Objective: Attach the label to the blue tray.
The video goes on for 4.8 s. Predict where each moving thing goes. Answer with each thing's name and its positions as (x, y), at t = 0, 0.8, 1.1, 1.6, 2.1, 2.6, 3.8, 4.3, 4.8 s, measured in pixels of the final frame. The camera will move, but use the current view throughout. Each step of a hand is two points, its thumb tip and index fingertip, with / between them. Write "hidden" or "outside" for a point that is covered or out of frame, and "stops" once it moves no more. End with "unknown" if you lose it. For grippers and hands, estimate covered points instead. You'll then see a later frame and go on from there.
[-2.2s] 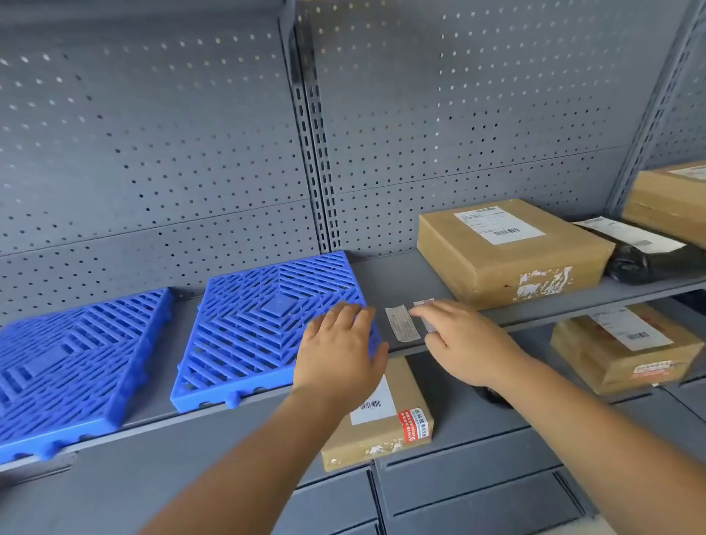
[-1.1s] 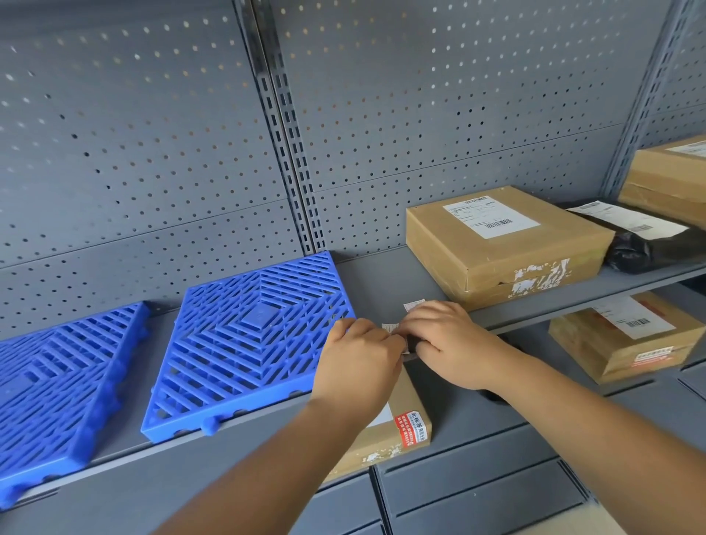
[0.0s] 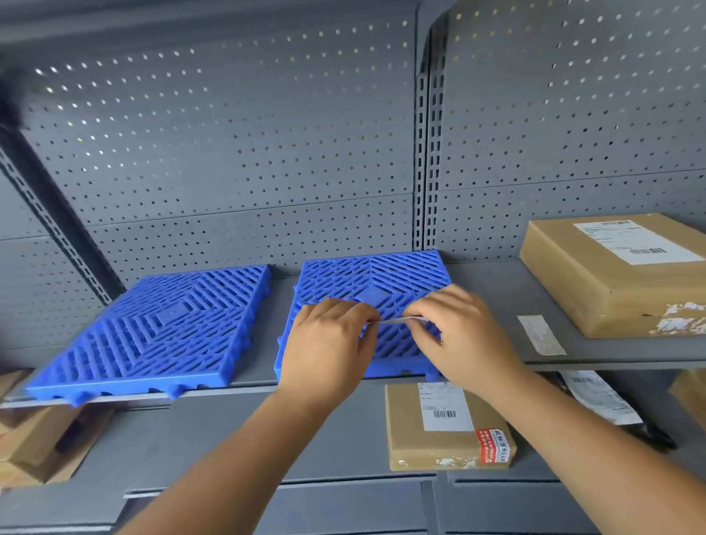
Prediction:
white paper label: (394, 320) (164, 346) (127, 355) (119, 367) (128, 367) (135, 366) stops
white paper label: (541, 334) (541, 334) (541, 334) (541, 334) (541, 334) (541, 334) (541, 334) (541, 334) (552, 343)
left hand: (370, 325)/(371, 323) (132, 348)/(137, 341) (87, 359)/(100, 355) (86, 379)/(93, 377) (96, 382)/(96, 376) (118, 358)/(126, 339) (490, 348)/(480, 314) (550, 358)/(539, 332) (558, 372)/(549, 351)
right hand: (412, 321)/(413, 326) (180, 346)/(180, 351) (154, 359)/(143, 357) (131, 375)/(140, 378) (138, 378)/(143, 376) (173, 356)/(185, 336) (554, 334)/(539, 314) (578, 356)/(543, 325) (577, 377)/(551, 345)

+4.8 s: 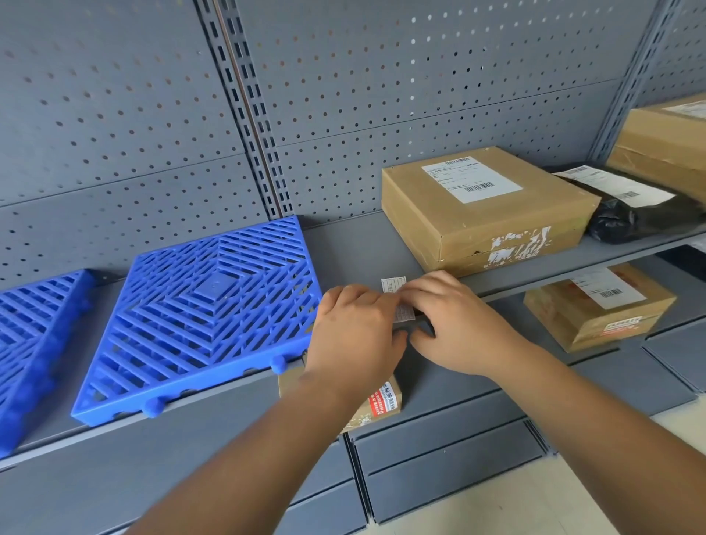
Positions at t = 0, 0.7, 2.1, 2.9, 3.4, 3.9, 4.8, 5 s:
white paper label: (398, 299) (388, 309) (203, 358) (206, 355) (201, 356) (215, 356) stops
left hand: (400, 330)/(393, 309) (358, 309)/(360, 317) (169, 377)/(176, 374) (178, 376)/(176, 368) (167, 378)/(162, 366) (193, 343)/(188, 312) (560, 381)/(546, 314) (687, 389)/(669, 319)
right hand: (419, 329)/(397, 301) (401, 313)/(397, 311) (223, 361)/(223, 359) (231, 358)/(232, 358) (220, 359)/(228, 348) (249, 338)/(267, 306) (643, 385)/(675, 336) outside

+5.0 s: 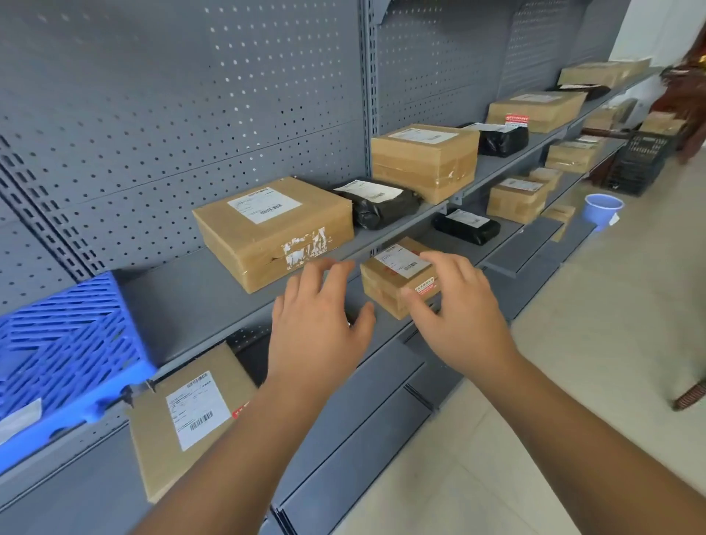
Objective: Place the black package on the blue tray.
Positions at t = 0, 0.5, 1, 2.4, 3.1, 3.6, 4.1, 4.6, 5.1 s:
black package with white label: (375, 202) (375, 202) (375, 202) (375, 184) (360, 152) (218, 237) outside outside outside
left hand: (367, 304)/(351, 266) (424, 248)/(412, 220) (404, 205)/(393, 185) (383, 189)/(365, 178) (377, 162)/(357, 141) (243, 255)/(185, 244) outside outside outside
right hand: (408, 289)/(420, 257) (447, 235)/(457, 213) (413, 189)/(416, 177) (405, 180)/(399, 164) (397, 154)/(384, 134) (279, 230)/(255, 200) (23, 426)/outside outside outside

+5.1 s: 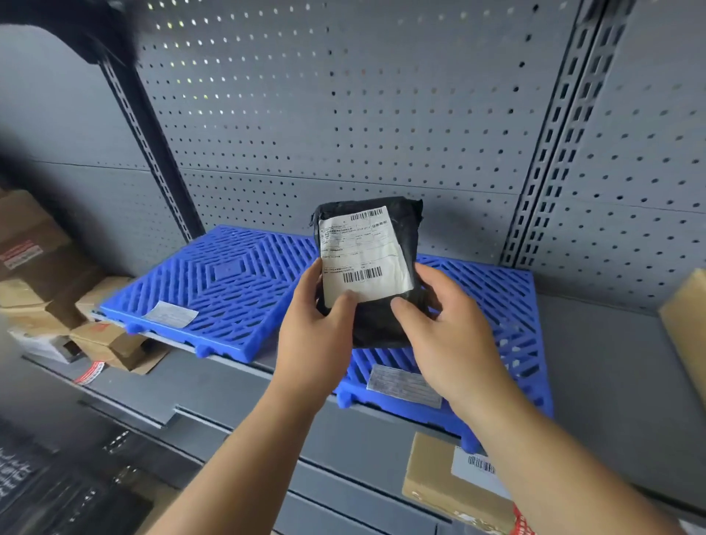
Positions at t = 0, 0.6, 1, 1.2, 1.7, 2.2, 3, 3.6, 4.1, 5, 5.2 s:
black package with white label: (368, 270) (376, 290) stops
left hand: (346, 292)/(328, 256) (347, 298)/(357, 280) (350, 295)/(352, 273) (353, 293)/(345, 251) (462, 346)/(453, 282) outside outside outside outside/(682, 524) outside outside
right hand: (398, 299)/(406, 262) (386, 306)/(417, 276) (389, 305)/(425, 276) (398, 307)/(429, 280) (512, 368)/(555, 331) outside outside outside outside outside outside

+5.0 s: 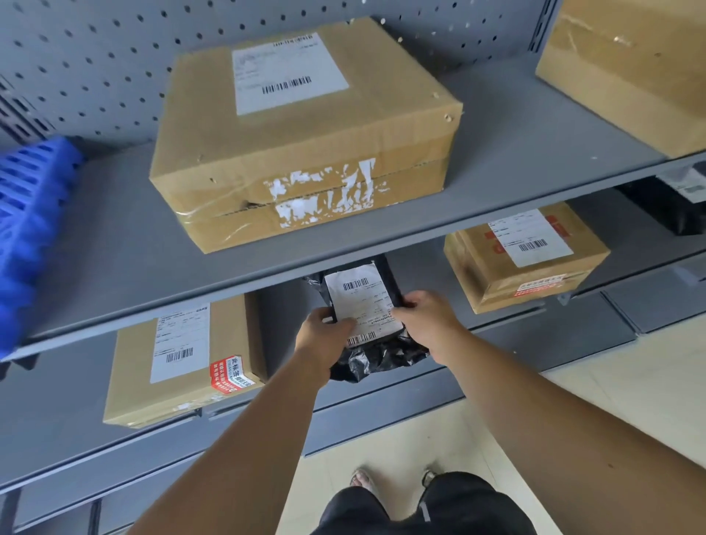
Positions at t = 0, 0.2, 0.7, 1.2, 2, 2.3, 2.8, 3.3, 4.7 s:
crinkled black package with white label: (366, 317) (369, 324) (382, 378) (302, 487) hidden outside outside outside outside
left hand: (352, 324)/(343, 312) (348, 332)/(341, 321) (353, 386)/(338, 374) (260, 511)/(246, 485) outside outside outside outside outside
right hand: (394, 313)/(392, 316) (400, 324)/(391, 317) (414, 365)/(413, 352) (355, 464)/(343, 422) outside outside outside outside outside/(34, 112)

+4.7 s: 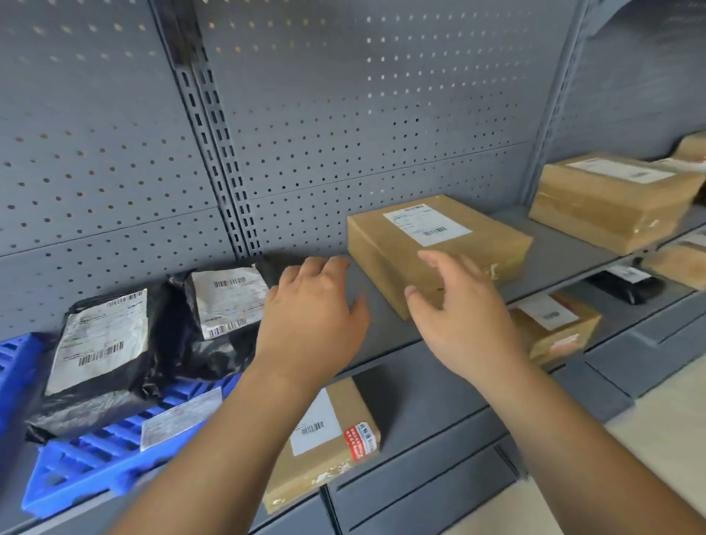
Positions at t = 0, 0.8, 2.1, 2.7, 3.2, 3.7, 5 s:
black package with white label: hidden (691, 177) (691, 177) (691, 177) (691, 177) (693, 175) outside
left hand: (359, 297)/(342, 263) outside outside outside outside/(705, 138) (703, 165)/(670, 166) outside
right hand: (412, 285)/(419, 250) outside outside outside outside outside/(691, 166) outside

